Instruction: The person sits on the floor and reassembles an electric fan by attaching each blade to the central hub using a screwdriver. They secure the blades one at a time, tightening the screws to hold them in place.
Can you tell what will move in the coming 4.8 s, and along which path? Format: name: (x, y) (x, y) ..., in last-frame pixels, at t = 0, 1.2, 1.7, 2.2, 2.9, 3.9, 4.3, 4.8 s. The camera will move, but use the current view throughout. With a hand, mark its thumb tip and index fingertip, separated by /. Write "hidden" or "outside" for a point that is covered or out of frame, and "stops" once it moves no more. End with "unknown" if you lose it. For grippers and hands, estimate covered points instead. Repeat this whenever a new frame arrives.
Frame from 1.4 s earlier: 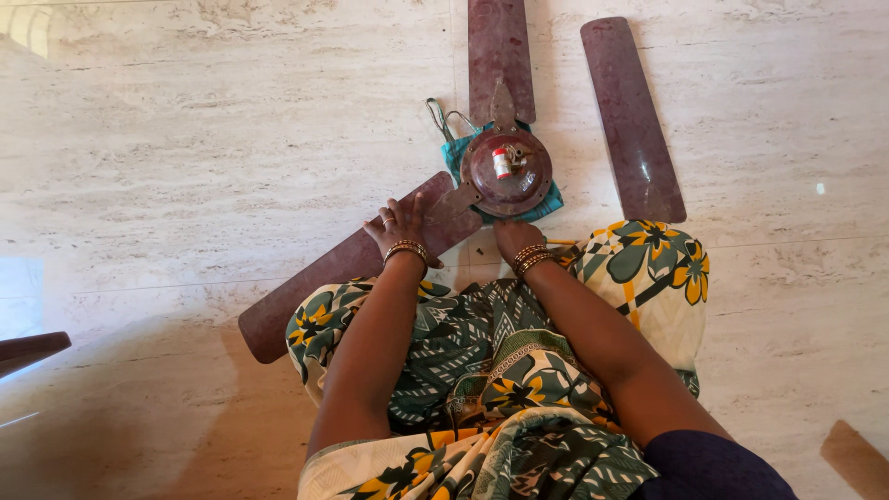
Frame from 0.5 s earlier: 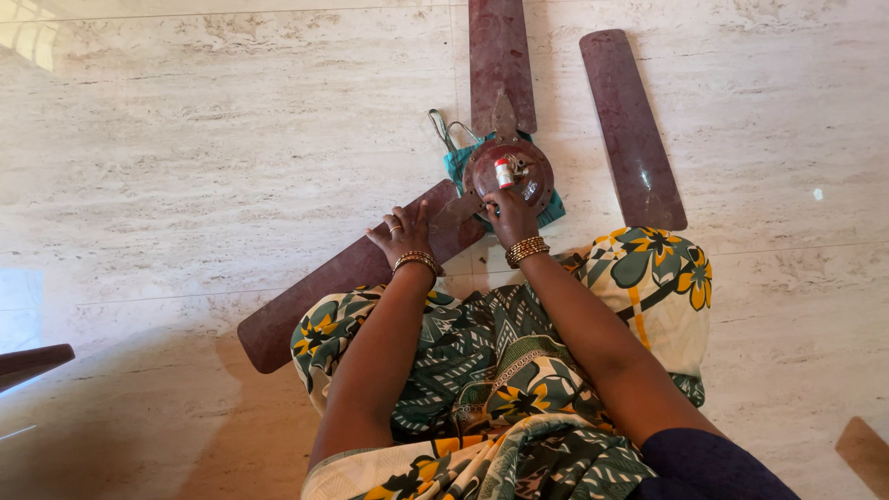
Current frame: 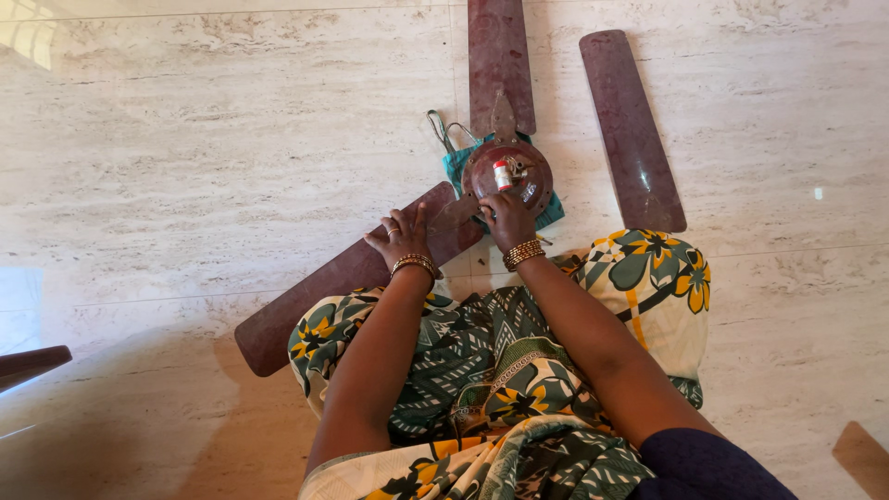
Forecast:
right hand: (485, 208)/(484, 201) (479, 212)/(482, 200) (479, 213)/(484, 206) (502, 251)/(503, 247) (482, 265)/(478, 258) (477, 198)/(478, 193) stops

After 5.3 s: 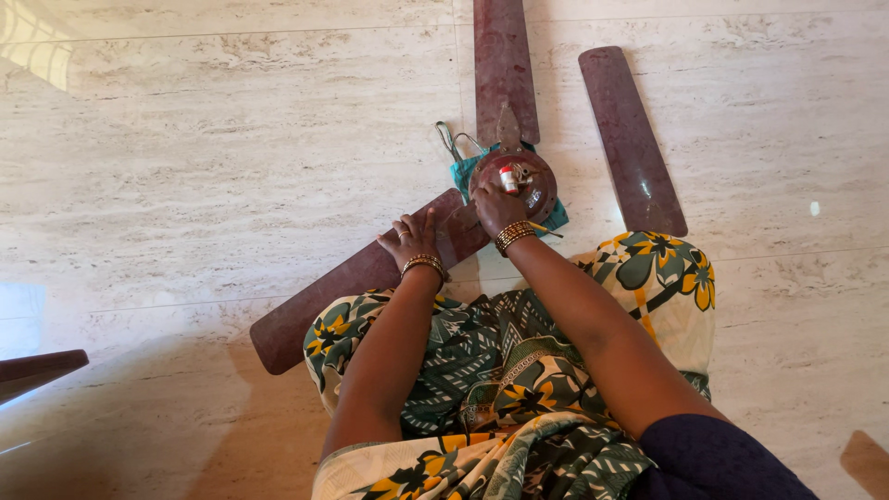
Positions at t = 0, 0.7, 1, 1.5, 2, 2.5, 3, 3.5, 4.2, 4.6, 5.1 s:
green-handled screwdriver with yellow shaft: (540, 228) (540, 228) (540, 228) (540, 228) (556, 221) (573, 213) (522, 206) stops
right hand: (476, 202)/(478, 198) (473, 202)/(482, 193) (473, 201)/(483, 195) (472, 203)/(482, 194) (475, 207)/(487, 199) (577, 208)/(585, 188) (515, 208)/(517, 197) (514, 206)/(518, 191) (511, 207)/(516, 192) (511, 207)/(514, 194) (508, 209)/(513, 181)

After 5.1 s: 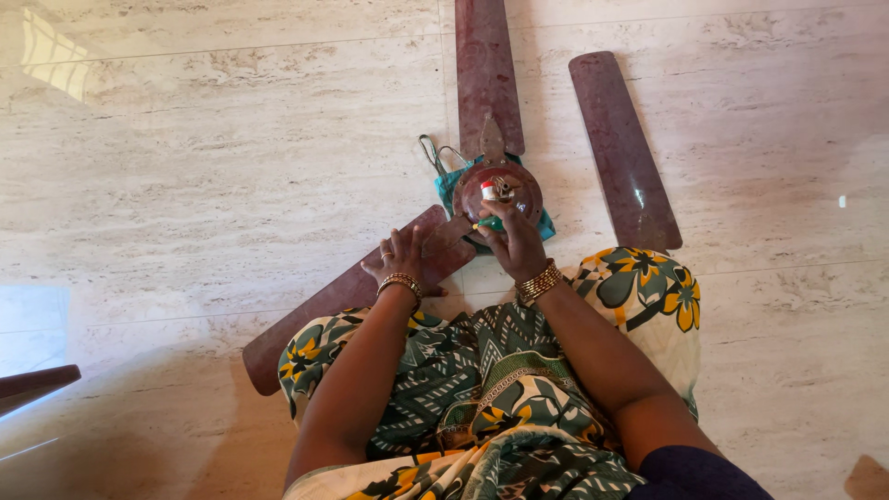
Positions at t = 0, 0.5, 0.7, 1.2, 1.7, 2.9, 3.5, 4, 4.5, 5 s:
green-handled screwdriver with yellow shaft: (488, 224) (474, 215) (472, 209) (474, 213) stops
left hand: (446, 296)/(415, 226) (482, 226)/(478, 193) (476, 220)/(470, 185) (473, 222)/(468, 195) (471, 223)/(469, 197) (471, 224)/(472, 200) stops
right hand: (483, 229)/(487, 201) (466, 216)/(465, 182) (471, 211)/(466, 179) (470, 206)/(471, 183) (468, 214)/(470, 180) (469, 210)/(475, 183) (468, 218)/(467, 183) (464, 219)/(469, 189) (470, 212)/(463, 188) (463, 218)/(467, 185)

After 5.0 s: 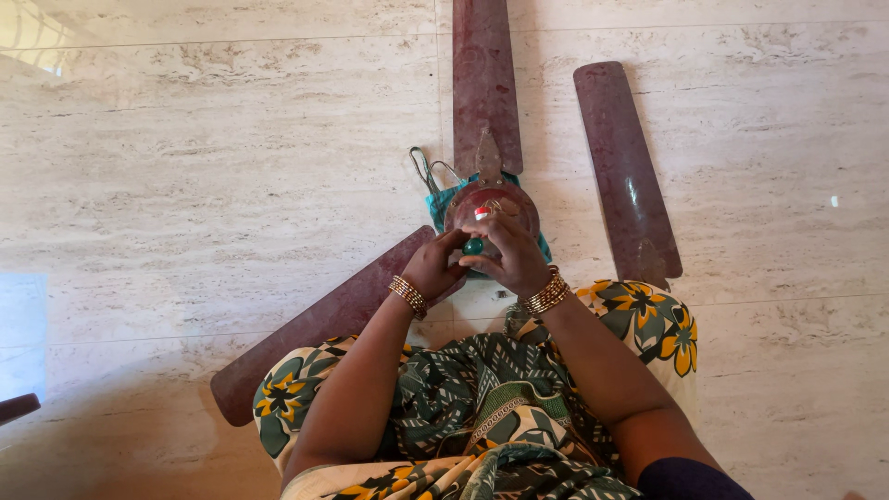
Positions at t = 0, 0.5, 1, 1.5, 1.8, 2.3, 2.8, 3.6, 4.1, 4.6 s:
green-handled screwdriver with yellow shaft: (472, 246) (471, 246) (472, 250) (469, 251) (479, 245) (471, 222) stops
left hand: (469, 264)/(471, 235) (470, 265)/(469, 238) (470, 266)/(469, 238) (470, 269)/(470, 240) (471, 261)/(472, 239) (462, 240)/(464, 216) (452, 239)/(458, 213) (454, 239)/(457, 214) (449, 239)/(457, 213) (462, 244)/(463, 214)
right hand: (463, 263)/(468, 227) (466, 258)/(461, 232) (463, 265)/(462, 230) (459, 267)/(466, 243) (467, 258)/(478, 228) (481, 237)/(484, 204) (480, 238)/(476, 211) stops

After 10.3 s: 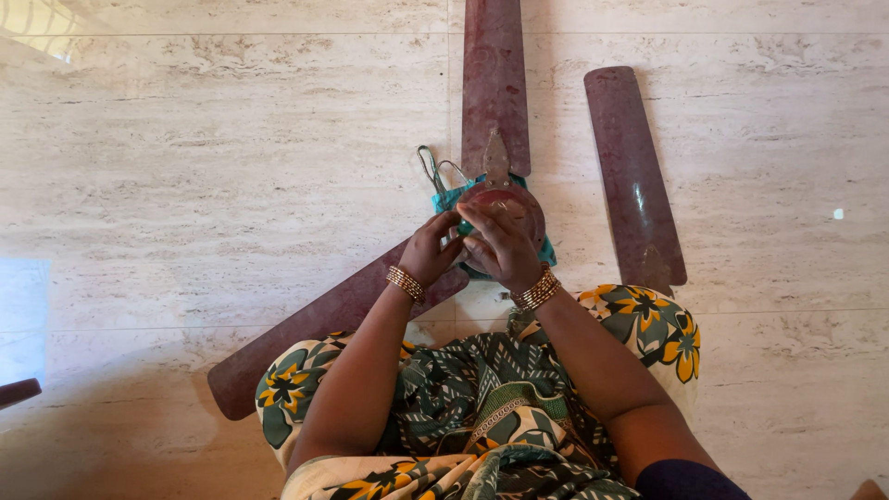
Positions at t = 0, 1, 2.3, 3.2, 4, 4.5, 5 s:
green-handled screwdriver with yellow shaft: (465, 228) (470, 229) (472, 230) (600, 231) (590, 288) stops
left hand: (463, 244)/(463, 215) (461, 242)/(467, 215) (464, 245)/(463, 219) (462, 252)/(461, 225) (488, 304)/(487, 284) (483, 297)/(472, 277) (486, 307)/(477, 281)
right hand: (468, 241)/(466, 210) (464, 237)/(472, 209) (452, 236)/(472, 216) (612, 218)/(617, 207) (531, 266)/(533, 260) (515, 270)/(525, 253) (513, 264)/(523, 256)

